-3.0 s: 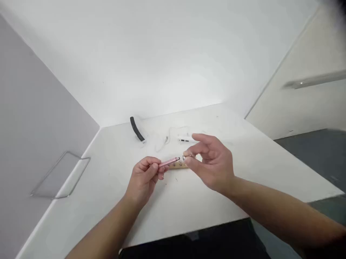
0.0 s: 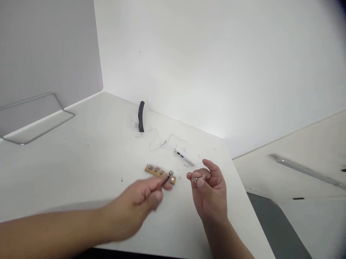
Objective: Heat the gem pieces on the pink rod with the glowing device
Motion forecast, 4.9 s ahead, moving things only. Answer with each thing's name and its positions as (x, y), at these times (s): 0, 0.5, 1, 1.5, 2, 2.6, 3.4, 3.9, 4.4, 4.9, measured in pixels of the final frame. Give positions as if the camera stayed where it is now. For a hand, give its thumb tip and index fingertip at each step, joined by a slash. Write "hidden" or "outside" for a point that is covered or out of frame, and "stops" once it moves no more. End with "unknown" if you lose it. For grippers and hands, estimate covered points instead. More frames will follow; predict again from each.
pink metal rod: (164, 183) (172, 188) (169, 187) (162, 171) (151, 145) (151, 147) (151, 152) stops
small metal stand with clear nail tip: (199, 178) (196, 182) (193, 183) (182, 165) (164, 142) (166, 144) (167, 153) (166, 157) stops
white handheld UV lamp: (184, 158) (184, 158) (184, 158) (184, 158) (183, 156) (182, 160) (181, 165) stops
left hand: (164, 198)/(174, 197) (168, 192)/(164, 196) (168, 191)/(164, 196) (160, 173)/(160, 178) (150, 146)/(146, 151) (151, 149)/(146, 154) (149, 153)/(146, 158) (148, 154)/(146, 159) stops
right hand: (198, 176)/(205, 162) (196, 181)/(204, 166) (191, 185)/(201, 166) (201, 172)/(202, 156) (184, 159)/(185, 151) (184, 162)/(181, 157) (184, 161)/(179, 160) stops

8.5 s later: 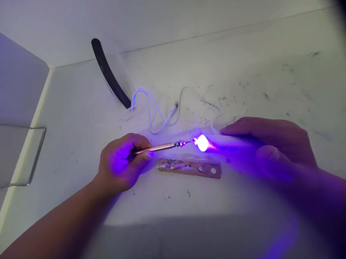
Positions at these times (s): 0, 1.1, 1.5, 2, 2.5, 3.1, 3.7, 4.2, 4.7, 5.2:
small metal stand with clear nail tip: (188, 142) (187, 146) (186, 148) (183, 149) (182, 149) (181, 150) (179, 149) (178, 146) (180, 143) (181, 135)
white handheld UV lamp: (234, 145) (237, 144) (236, 145) (241, 143) (243, 142) (243, 142) (242, 141) (241, 144) (240, 146) (238, 149)
right hand: (257, 150)/(227, 139) (258, 148)/(226, 138) (259, 147)/(227, 138) (263, 149)/(232, 139) (270, 149)/(239, 148) (269, 147)/(238, 148) (273, 147)/(238, 151) unknown

